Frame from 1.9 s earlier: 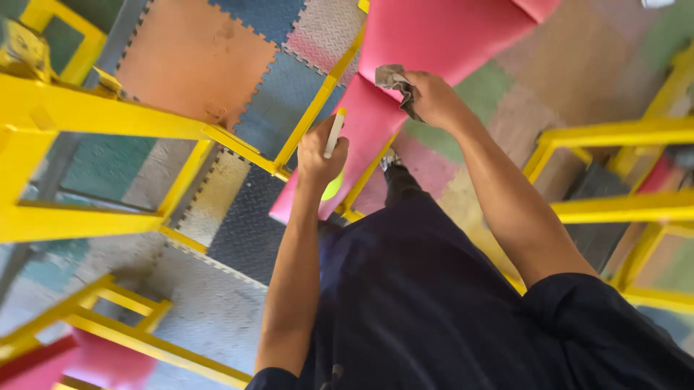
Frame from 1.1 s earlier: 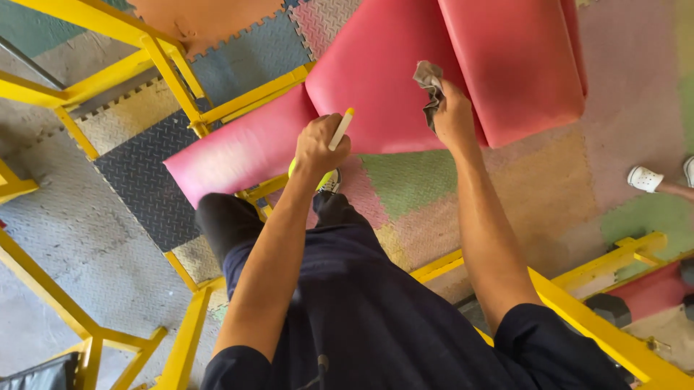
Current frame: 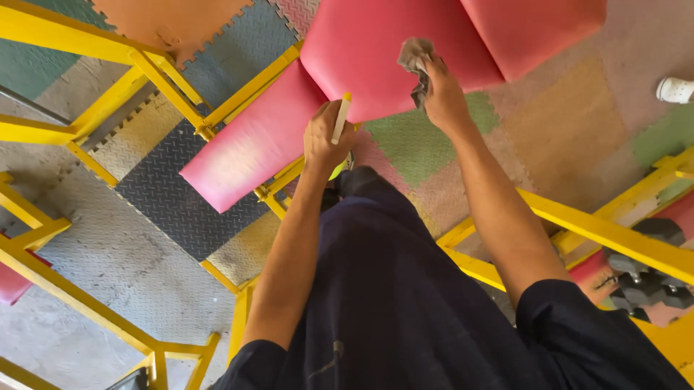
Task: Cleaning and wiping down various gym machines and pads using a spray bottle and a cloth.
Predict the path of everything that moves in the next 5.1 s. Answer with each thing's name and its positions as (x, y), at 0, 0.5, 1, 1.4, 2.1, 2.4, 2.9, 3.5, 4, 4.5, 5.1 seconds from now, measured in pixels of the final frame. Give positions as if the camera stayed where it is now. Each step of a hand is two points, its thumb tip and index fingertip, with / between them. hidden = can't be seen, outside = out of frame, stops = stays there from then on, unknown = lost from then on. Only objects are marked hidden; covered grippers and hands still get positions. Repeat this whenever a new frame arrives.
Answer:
yellow-green spray bottle with white nozzle: (338, 134) (342, 122) (375, 111) (362, 116) (333, 143) (326, 147) (336, 129) (408, 11) (401, 26) (402, 35) (395, 47)
grey cleaning cloth: (416, 65) (387, 62) outside (342, 55) (333, 82) (325, 31) (373, 95) outside outside (435, 27) (371, 7)
left hand: (345, 122)/(347, 108) (347, 111)/(342, 91) (375, 99)/(366, 89) (364, 106)/(349, 94) (336, 133)/(323, 118) (328, 135)/(317, 122) (343, 116)/(329, 99) outside (401, 14)/outside (414, 27)/outside (398, 28)/(375, 14)
right hand: (432, 77)/(422, 60) (398, 83)/(377, 65) outside (356, 77)/(338, 70) (345, 105)/(327, 92) (333, 49)/(320, 38) (379, 111)/(360, 113) outside outside (433, 48)/(416, 33) (382, 36)/(366, 25)

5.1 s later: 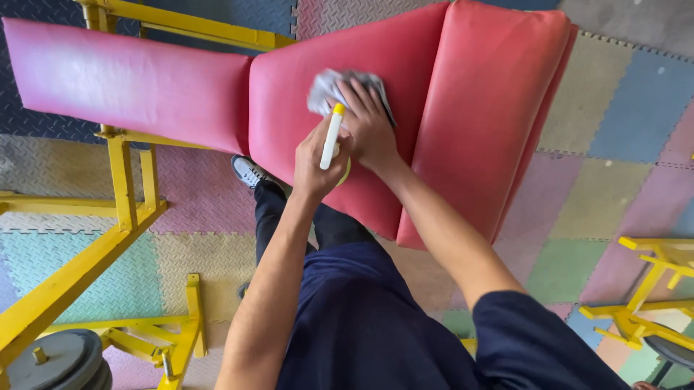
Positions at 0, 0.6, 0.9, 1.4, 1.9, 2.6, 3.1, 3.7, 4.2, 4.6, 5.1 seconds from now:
yellow-green spray bottle with white nozzle: (331, 152) (325, 202) (327, 205) (313, 225) (276, 242) (304, 250) (339, 243) (422, 263) (411, 270) (403, 280) (392, 298)
grey cleaning cloth: (347, 93) (350, 101) (397, 187) (363, 148) (284, 131) (381, 126) (382, 216) (499, 207) (462, 128) (440, 243) (418, 191)
left hand: (347, 140)/(338, 110) (344, 196)/(338, 179) (337, 200)/(339, 184) (324, 222)/(327, 193) (282, 238)/(286, 208) (315, 250)/(328, 223) (350, 245)/(365, 217) (431, 260)/(444, 242) (418, 264)/(424, 239) (412, 272)/(419, 248) (401, 293)/(411, 267)
right hand: (336, 124)/(331, 103) (344, 125)/(332, 112) (409, 199)/(388, 201) (354, 168)/(353, 146) (277, 150)/(263, 132) (366, 124)/(376, 101) (382, 232)/(386, 218) (495, 219)/(506, 207) (442, 144)/(438, 126) (439, 255)/(424, 248) (403, 208)/(396, 194)

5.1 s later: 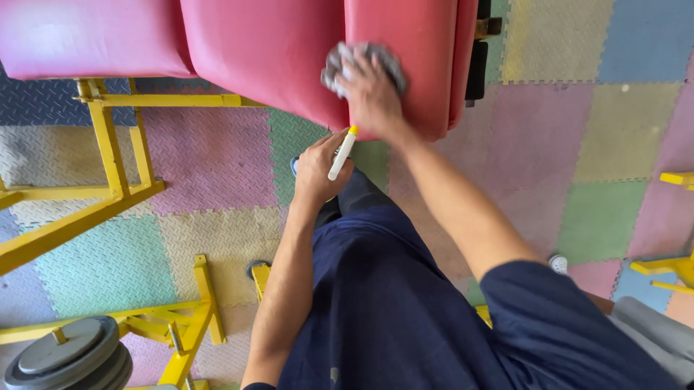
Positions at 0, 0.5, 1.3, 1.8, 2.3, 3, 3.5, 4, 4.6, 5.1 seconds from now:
yellow-green spray bottle with white nozzle: (336, 167) (364, 153) (437, 11) outside outside (414, 9) (411, 14) (417, 17) (438, 18) (470, 72)
grey cleaning cloth: (361, 68) (445, 56) (457, 6) (455, 3) outside outside outside outside (466, 2) outside
left hand: (345, 160)/(350, 127) (380, 141)/(376, 122) outside outside outside outside outside outside outside (488, 45)/(481, 34)
right hand: (350, 92)/(339, 77) (449, 70)/(457, 43) (463, 28)/outside (449, 26)/outside unknown

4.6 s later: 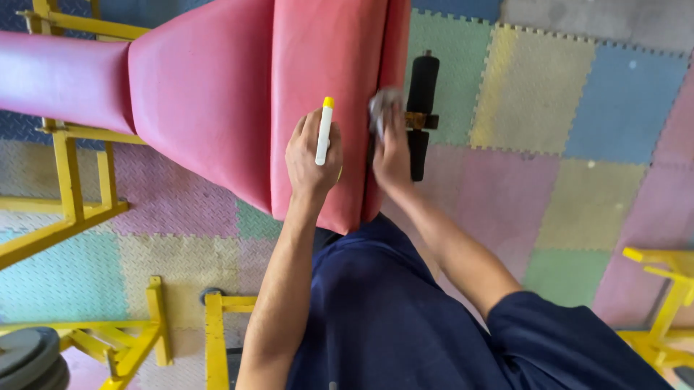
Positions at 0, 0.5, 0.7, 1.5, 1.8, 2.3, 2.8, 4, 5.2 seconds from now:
yellow-green spray bottle with white nozzle: (324, 148) (349, 205) (354, 217) (363, 223) (369, 204) (399, 154) (419, 149) (396, 213) (377, 281)
grey cleaning cloth: (384, 113) (385, 85) (383, 96) (382, 169) (385, 90) (401, 125) (405, 55) (384, 148) (391, 185)
left hand: (332, 125)/(326, 110) (363, 181)/(361, 168) (368, 197)/(362, 194) (370, 204)/(369, 188) (371, 185)/(368, 176) (396, 137)/(391, 133) (413, 138)/(409, 126) (394, 195)/(389, 173) (379, 255)/(372, 235)
right hand: (381, 136)/(388, 108) (389, 74)/(392, 51) (380, 104)/(384, 77) (373, 181)/(383, 160) (387, 75)/(385, 65) (383, 148)/(387, 119) (408, 34)/(384, 42) (383, 162)/(384, 136) (394, 165)/(380, 153)

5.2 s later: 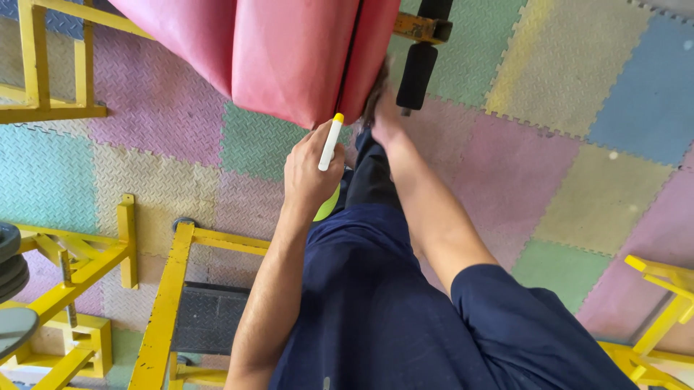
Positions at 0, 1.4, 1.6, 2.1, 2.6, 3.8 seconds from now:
yellow-green spray bottle with white nozzle: (326, 166) (242, 80) (193, 49) (172, 1) outside (196, 11)
grey cleaning cloth: (376, 92) outside outside outside (261, 20) (273, 32)
left hand: (339, 145)/(334, 119) (248, 54)/(253, 77) (204, 29)/(208, 43) outside (225, 15)/outside (374, 15)/outside
right hand: (385, 73)/(373, 59) (275, 26)/(252, 3) (278, 29)/(252, 3) (259, 54)/outside (266, 66)/(279, 15) (416, 14)/outside

